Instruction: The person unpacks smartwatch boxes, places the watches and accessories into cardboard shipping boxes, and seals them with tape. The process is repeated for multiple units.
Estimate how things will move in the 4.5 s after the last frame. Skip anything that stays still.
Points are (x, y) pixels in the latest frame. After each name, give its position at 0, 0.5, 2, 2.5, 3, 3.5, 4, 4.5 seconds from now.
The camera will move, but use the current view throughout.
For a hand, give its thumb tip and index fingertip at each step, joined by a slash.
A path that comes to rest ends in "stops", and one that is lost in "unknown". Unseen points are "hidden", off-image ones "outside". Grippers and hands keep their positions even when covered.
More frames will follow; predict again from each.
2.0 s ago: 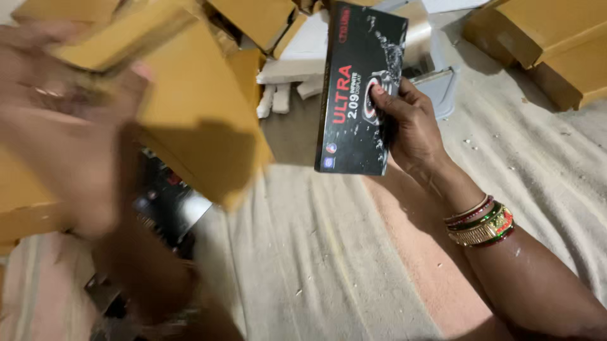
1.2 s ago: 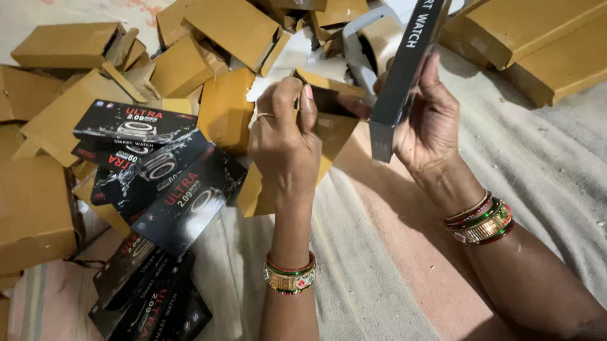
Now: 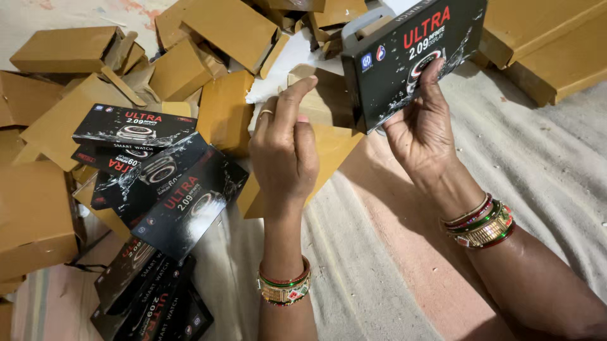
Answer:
black smartwatch box: (417, 55) (404, 63) (307, 120) (311, 126) hidden hidden hidden hidden
brown cardboard shipping box: (318, 153) (320, 159) (300, 157) (302, 158) (296, 160) (288, 164) (279, 164) (289, 167)
left hand: (298, 119)/(309, 80) (294, 116)/(299, 84) (284, 110)/(264, 99) (274, 118)/(275, 108) (278, 118)/(268, 80) (274, 123)/(269, 122) (281, 114)/(263, 116) (303, 124)/(280, 118)
right hand: (441, 61)/(408, 51) (413, 68)/(403, 54) (355, 111)/(342, 98) (351, 120)/(333, 104) (336, 134)/(332, 113) (322, 161)/(316, 124) (399, 79)/(427, 71) (424, 75)/(424, 79)

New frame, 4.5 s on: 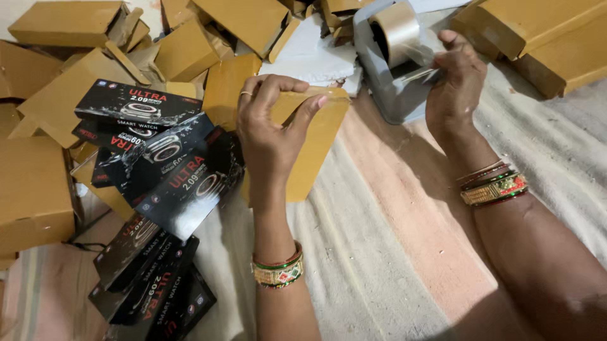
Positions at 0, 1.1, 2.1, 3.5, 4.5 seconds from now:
brown cardboard shipping box: (305, 144) (308, 152) (305, 143) (314, 159) (323, 140)
strip of clear tape: (427, 63) (419, 98) (347, 126) (312, 116) hidden
left hand: (321, 100)/(299, 92) (316, 109)/(293, 104) (323, 128)/(307, 106) (303, 107)/(297, 100) (279, 156)/(276, 164)
right hand: (442, 59)/(443, 62) (435, 91)/(434, 99) (360, 128)/(358, 122) (332, 135)/(318, 103) (380, 119)/(382, 116)

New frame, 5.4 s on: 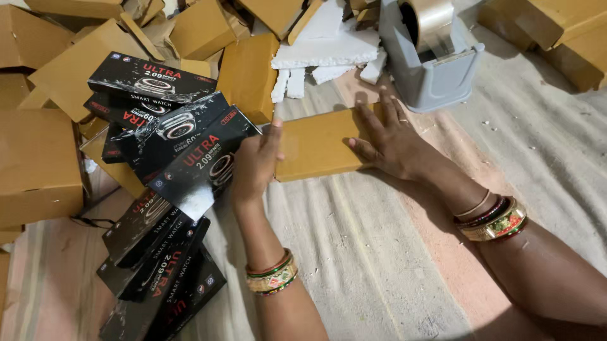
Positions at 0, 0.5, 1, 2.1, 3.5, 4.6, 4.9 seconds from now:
brown cardboard shipping box: (324, 142) (328, 145) (327, 145) (330, 104) (492, 20) hidden hidden
left hand: (280, 120)/(279, 150) (293, 118)/(290, 157) (308, 126)/(297, 147) (241, 109)/(255, 114) (261, 101)/(262, 94) (282, 116)/(275, 108) (256, 116)/(242, 107)
right hand: (351, 153)/(351, 106) (350, 147)/(362, 103) (344, 139)/(349, 107) (408, 76)/(394, 54) (521, 14)/outside (503, 34)/outside (381, 117)/(378, 113)

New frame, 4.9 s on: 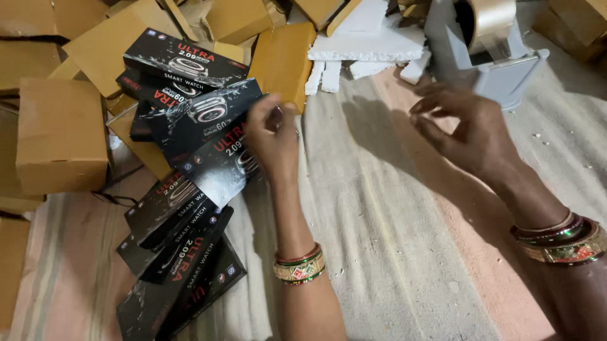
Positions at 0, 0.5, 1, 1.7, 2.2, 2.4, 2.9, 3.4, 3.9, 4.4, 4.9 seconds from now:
black smartwatch box with lift-off lid: (232, 156) (271, 168) (403, 118) (420, 105) (418, 106) (424, 103) (441, 101) (448, 95) (423, 121) stops
white plastic watch tray: hidden hidden hidden hidden (386, 123) (380, 143) (341, 129) (311, 121) (298, 143) (297, 139) (317, 139)
orange watch strap: hidden hidden hidden hidden hidden hidden hidden (361, 145) (361, 145) (352, 125) (376, 96)
left hand: (290, 105)/(276, 95) (265, 157)/(249, 166) (382, 115)/(389, 138) (382, 111)/(389, 88) (368, 116)/(386, 97) (355, 106)/(376, 99) (360, 110)/(335, 99) (323, 105)/(312, 96) (265, 135)/(303, 107) (260, 140)/(293, 98) (283, 135)/(307, 104)
right hand: (424, 115)/(421, 110) (434, 118)/(430, 107) (401, 151)/(405, 111) (417, 136)/(405, 95) (413, 139)/(403, 96) (412, 139)/(402, 93) (421, 152)/(429, 100) (413, 158)/(424, 99) (394, 142)/(396, 133) (372, 126)/(362, 114) (389, 98)/(384, 101)

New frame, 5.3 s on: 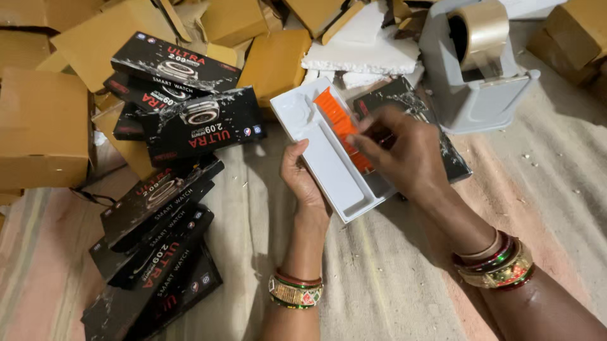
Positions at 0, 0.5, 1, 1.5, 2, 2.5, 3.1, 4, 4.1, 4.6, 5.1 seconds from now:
white plastic watch tray: (332, 150) (301, 147) (290, 152) (283, 147) (319, 150) (264, 152) (280, 150) (329, 153) stops
orange watch strap: (343, 129) (318, 142) (303, 143) (301, 139) (335, 129) (286, 139) (299, 142) (351, 152) stops
white charging cable: (366, 189) (366, 189) (366, 189) (346, 170) (326, 150) (280, 164) (293, 166) (331, 174) stops
smartwatch body: (370, 143) (370, 143) (370, 143) (370, 143) (370, 143) (370, 143) (362, 159) (424, 109) (423, 112) (426, 117) (401, 124)
left hand: (300, 143)/(317, 126) (270, 144)/(296, 111) (242, 141)/(276, 111) (241, 146)/(272, 109) (288, 137)/(312, 112) (224, 151)/(263, 108) (238, 148)/(267, 109) (289, 132)/(330, 108) stops
right hand: (357, 137)/(364, 127) (366, 137)/(361, 124) (367, 162)/(346, 151) (366, 168)/(365, 160) (342, 165)/(341, 164) (380, 155)/(377, 127) (360, 163)/(370, 147) (498, 56)/(401, 76) (500, 61)/(391, 67) (496, 59)/(390, 67) (413, 106)/(405, 96)

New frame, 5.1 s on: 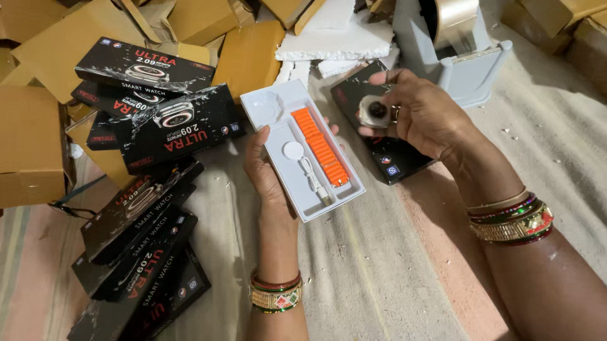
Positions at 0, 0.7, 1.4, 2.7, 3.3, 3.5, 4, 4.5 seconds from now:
black smartwatch box with lift-off lid: (381, 128) (381, 128) (381, 128) (381, 128) (386, 124) (377, 116) (384, 111) (392, 112)
white plastic watch tray: (303, 150) (312, 154) (338, 176) (335, 179) (317, 157) (282, 150) (243, 150) (253, 149)
orange watch strap: (321, 147) (330, 153) (359, 185) (358, 190) (337, 160) (300, 143) (265, 140) (272, 141)
white charging cable: (305, 169) (311, 173) (327, 197) (325, 200) (315, 179) (291, 162) (258, 168) (264, 166)
smartwatch body: (376, 112) (371, 99) (337, 113) (335, 105) (293, 105) (239, 120) (197, 126) (205, 123)
left hand: (260, 130)/(299, 102) (273, 124)/(325, 107) (309, 117)/(368, 124) (307, 117)/(369, 129) (265, 115)/(329, 110) (225, 128)/(267, 103) (180, 145)/(230, 104) (187, 140)/(229, 103)
right hand: (384, 93)/(376, 82) (382, 96)/(376, 63) (356, 123)/(350, 119) (349, 115)/(347, 98) (353, 116)/(358, 85) (364, 158)/(386, 84) (364, 144)/(369, 87) (335, 138)/(330, 135)

